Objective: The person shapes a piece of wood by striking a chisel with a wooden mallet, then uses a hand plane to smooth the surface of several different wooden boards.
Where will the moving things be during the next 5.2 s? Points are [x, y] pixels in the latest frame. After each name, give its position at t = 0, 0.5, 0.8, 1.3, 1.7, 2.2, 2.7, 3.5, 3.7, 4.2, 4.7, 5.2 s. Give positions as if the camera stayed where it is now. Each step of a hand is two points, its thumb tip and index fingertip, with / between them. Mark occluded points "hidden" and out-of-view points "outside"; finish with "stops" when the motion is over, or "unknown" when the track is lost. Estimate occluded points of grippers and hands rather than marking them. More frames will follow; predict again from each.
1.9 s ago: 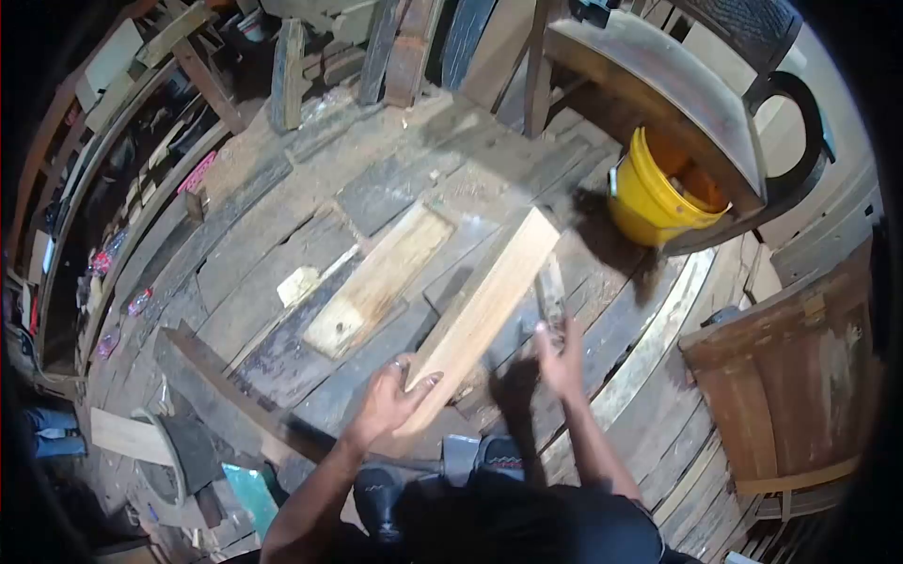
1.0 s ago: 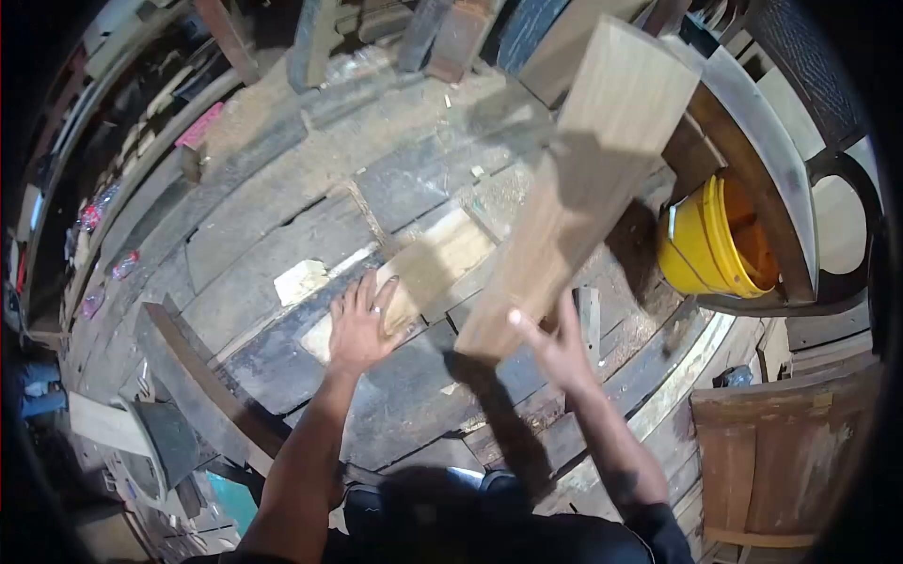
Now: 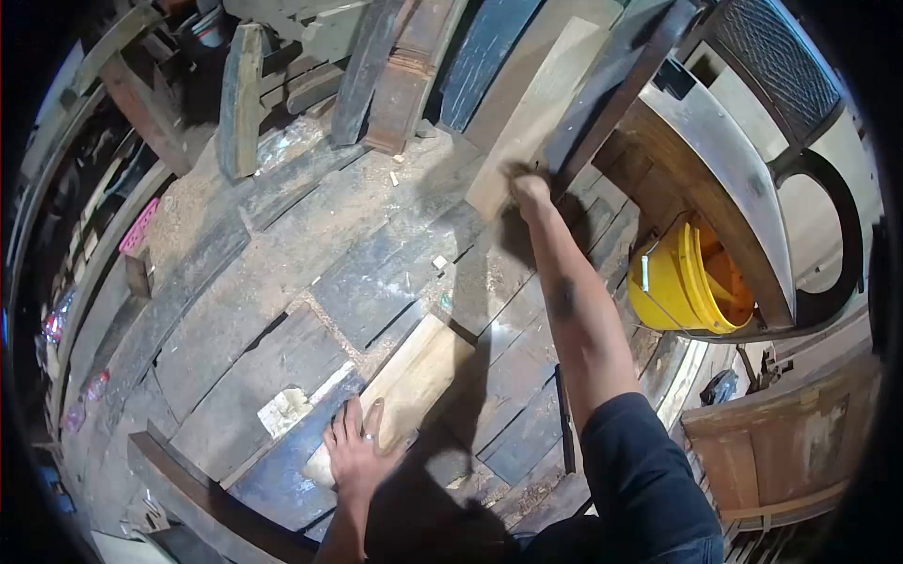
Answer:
long tan wooden plank: [533, 116] [514, 271] stops
pale wooden board with a dark knot: [398, 395] [395, 397] [394, 398] [445, 443] [466, 475] [478, 480] [479, 464] [437, 471] [473, 474] [474, 486] [477, 493] [475, 496]
narrow wooden smoothing tool: [573, 427] [557, 401] [577, 416] [608, 455] [599, 478] [598, 486] [588, 511] [548, 514] [466, 556] [457, 560] [557, 520] [558, 507]
left hand: [407, 441]/[377, 403] [402, 440]/[374, 398] [405, 439]/[366, 396] [441, 492]/[417, 451] [428, 516]/[392, 477] [427, 532]/[401, 506] [409, 514]/[418, 488] [386, 518]/[372, 494] [405, 538]/[392, 521] [412, 550]/[400, 534] [415, 550]/[420, 529] [415, 550]/[426, 532]
right hand: [512, 173]/[515, 161] [547, 371]/[571, 332] [562, 428]/[584, 395] [588, 443]/[606, 413] [580, 456]/[600, 424] [575, 458]/[595, 426] [567, 474]/[588, 436] [542, 464]/[550, 428] [483, 542]/[466, 518] [479, 550]/[453, 531] [565, 462]/[581, 424] [564, 464]/[572, 430]

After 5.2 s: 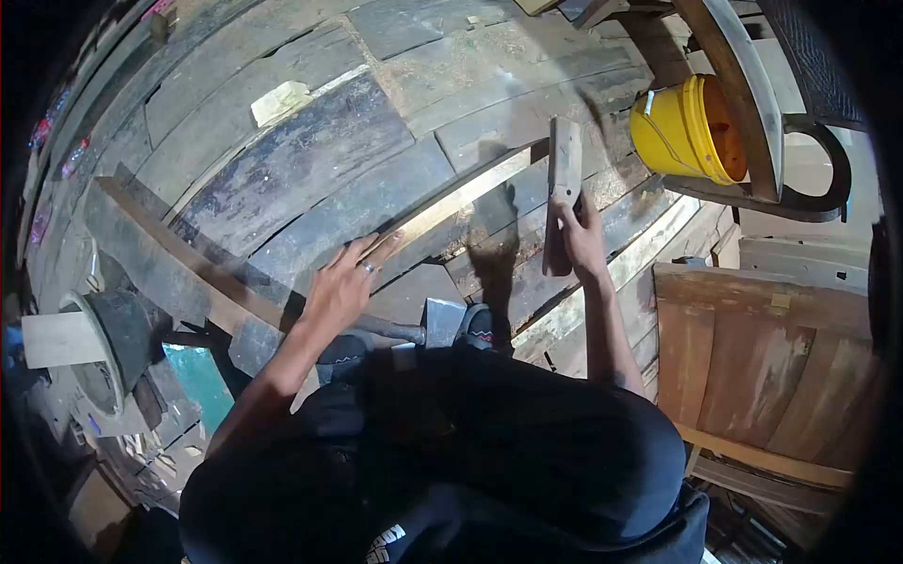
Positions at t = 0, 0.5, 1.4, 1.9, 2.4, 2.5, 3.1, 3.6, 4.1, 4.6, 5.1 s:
pale wooden board with a dark knot: [463, 196] [461, 198] [458, 198] [452, 198] [451, 200] [442, 206] [443, 206] [460, 203] [459, 204] [456, 210] [456, 210]
narrow wooden smoothing tool: [563, 192] [449, 231] [419, 254] [470, 211] [501, 201] [556, 174] [468, 216] [431, 251] [451, 236] [456, 239] [462, 240]
left hand: [373, 272]/[397, 235] [370, 266]/[392, 228] [369, 265]/[365, 236] [370, 265]/[365, 237] [373, 266]/[368, 238] [374, 266]/[367, 238] [375, 266]/[371, 237] [379, 276]/[375, 242] stops
right hand: [558, 198]/[568, 174] [480, 263]/[477, 208] [461, 275]/[454, 224] [487, 238]/[494, 193] [511, 229]/[516, 200] [537, 200]/[549, 176] [484, 248]/[489, 228] [468, 277]/[468, 240] [474, 260]/[475, 222] [471, 264]/[474, 230] [482, 262]/[486, 229]

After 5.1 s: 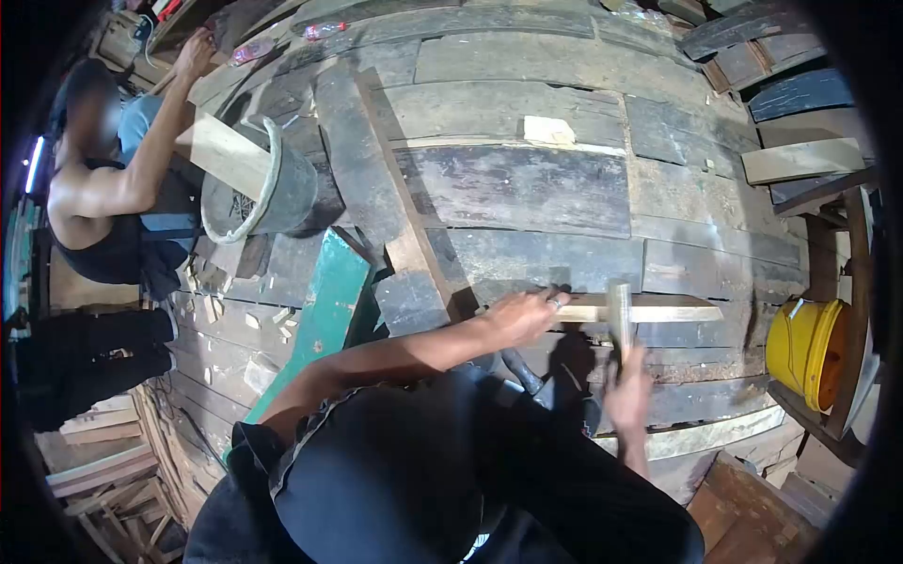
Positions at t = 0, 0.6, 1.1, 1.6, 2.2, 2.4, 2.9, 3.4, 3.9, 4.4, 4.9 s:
pale wooden board with a dark knot: [635, 310] [632, 310] [628, 310] [628, 310] [630, 311] [631, 311] [633, 314] [628, 314] [616, 298] [611, 276] [620, 282]
narrow wooden smoothing tool: [621, 336] [678, 330] [663, 329] [682, 331] [665, 328] [610, 336] [617, 332] [638, 334] [656, 327] [673, 309] [697, 316]
left hand: [549, 320]/[561, 295] [549, 318]/[559, 296] [545, 312]/[553, 291] [543, 314]/[556, 291] [542, 314]/[554, 290] [545, 315]/[554, 290] [545, 315]/[554, 290] [542, 318]/[553, 295] [540, 290]/[551, 270] [526, 283]/[525, 260] [525, 288]/[527, 265]
right hand: [623, 361]/[642, 339] [660, 343]/[670, 337] [645, 343]/[656, 336] [660, 345]/[667, 342] [644, 342]/[657, 332] [610, 358]/[622, 347] [615, 351]/[625, 339] [631, 359]/[648, 344] [646, 342]/[658, 331] [655, 329]/[664, 323] [673, 328]/[682, 328]

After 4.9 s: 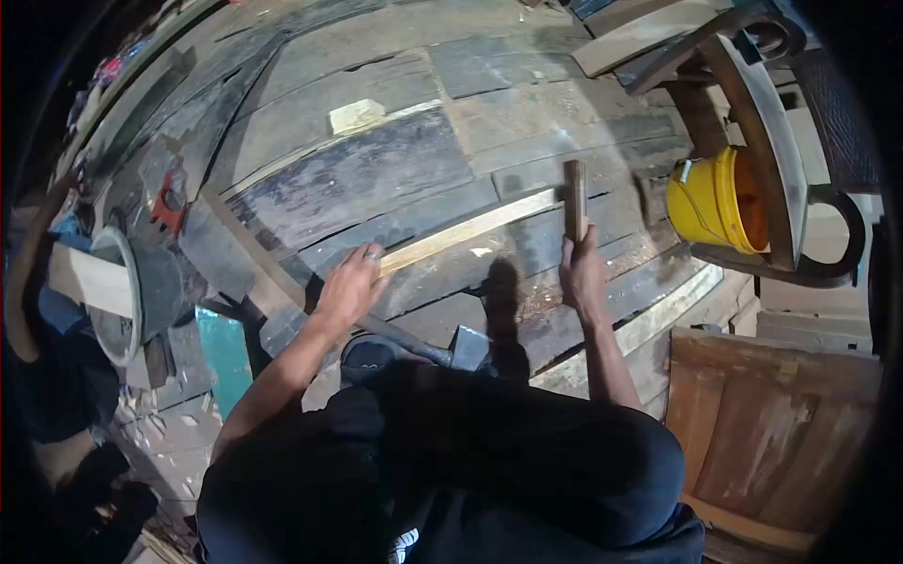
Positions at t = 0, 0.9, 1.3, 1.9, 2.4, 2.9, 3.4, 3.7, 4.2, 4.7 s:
pale wooden board with a dark knot: [477, 226] [459, 226] [469, 224] [469, 258] [468, 253] [457, 227] stops
narrow wooden smoothing tool: [574, 223] [566, 210] [525, 230] [551, 268] [538, 270] [517, 233] [503, 233] [499, 232] [519, 220] [528, 223]
left hand: [386, 275]/[378, 253] [385, 270]/[375, 251] [386, 271]/[376, 253] [392, 302]/[387, 262] [398, 306]/[402, 244] [399, 296]/[401, 249] [388, 301]/[386, 248] stops
right hand: [554, 244]/[564, 240] [551, 238]/[563, 237] [523, 253]/[536, 246] [545, 288]/[555, 278] [535, 284]/[553, 266] [503, 255]/[522, 222] [488, 261]/[498, 226] [497, 259]/[505, 229] [509, 244]/[520, 215] [514, 246]/[526, 216]

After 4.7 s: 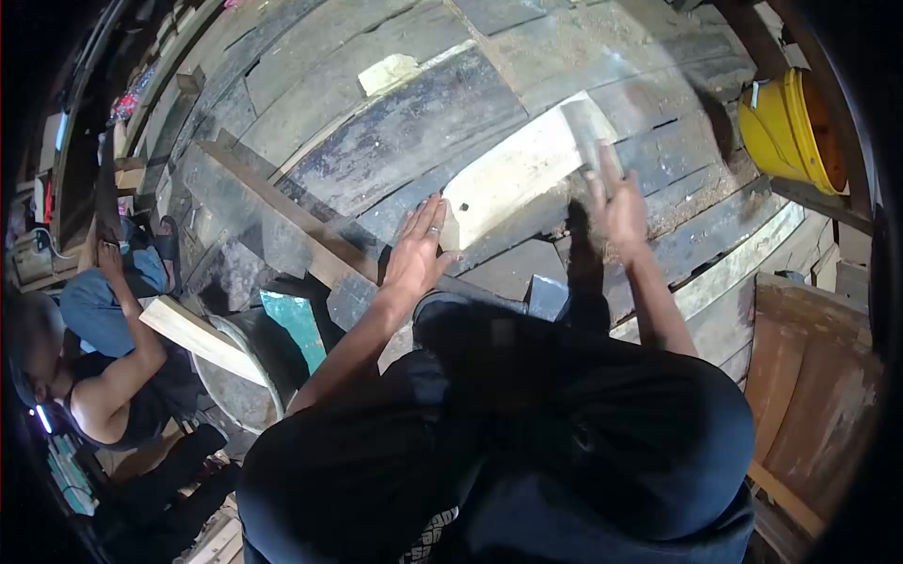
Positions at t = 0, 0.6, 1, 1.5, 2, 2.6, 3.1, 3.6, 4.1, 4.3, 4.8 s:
narrow wooden smoothing tool: [594, 158] [580, 170] [594, 162] [592, 157] [581, 159] [526, 200] [549, 183] [567, 175] [579, 164] [489, 233] [507, 220]
right hand: [581, 185]/[590, 151] [561, 196]/[576, 160] [580, 185]/[596, 152] [575, 184]/[588, 147] [566, 188]/[576, 151] [532, 225]/[535, 188] [548, 212]/[554, 172] [560, 202]/[566, 163] [569, 191]/[582, 159] [506, 257]/[500, 220] [525, 239]/[528, 199]

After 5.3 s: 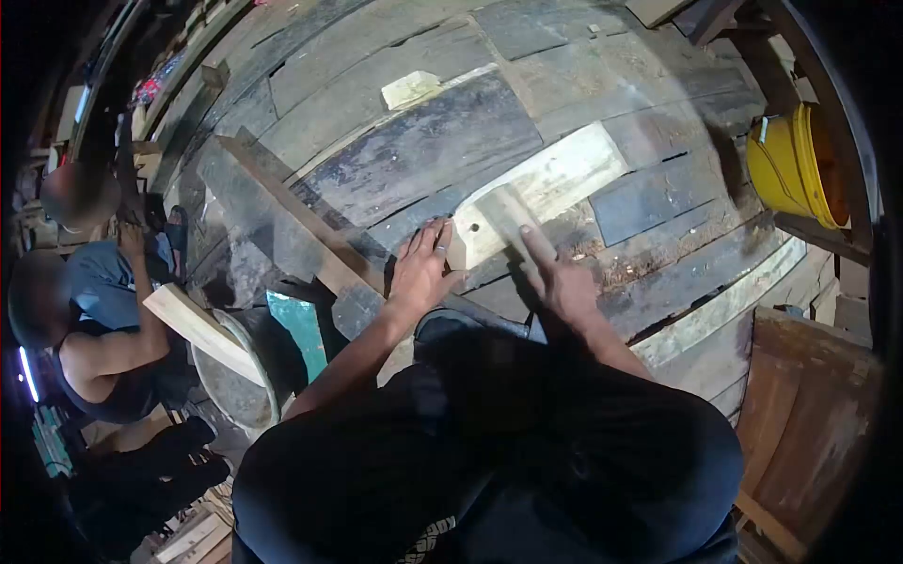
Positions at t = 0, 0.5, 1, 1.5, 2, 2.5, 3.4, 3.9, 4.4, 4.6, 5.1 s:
narrow wooden smoothing tool: [522, 234] [516, 235] [527, 227] [533, 215] [549, 205] [549, 205] [612, 180] [615, 177] [611, 176] [516, 221] [513, 226]
right hand: [540, 257]/[541, 222] [527, 260]/[526, 222] [534, 254]/[540, 217] [536, 250]/[541, 210] [545, 237]/[556, 199] [544, 234]/[552, 197] [596, 202]/[610, 168] [596, 197]/[613, 166] [590, 200]/[602, 166] [529, 248]/[530, 211] [525, 254]/[525, 221]

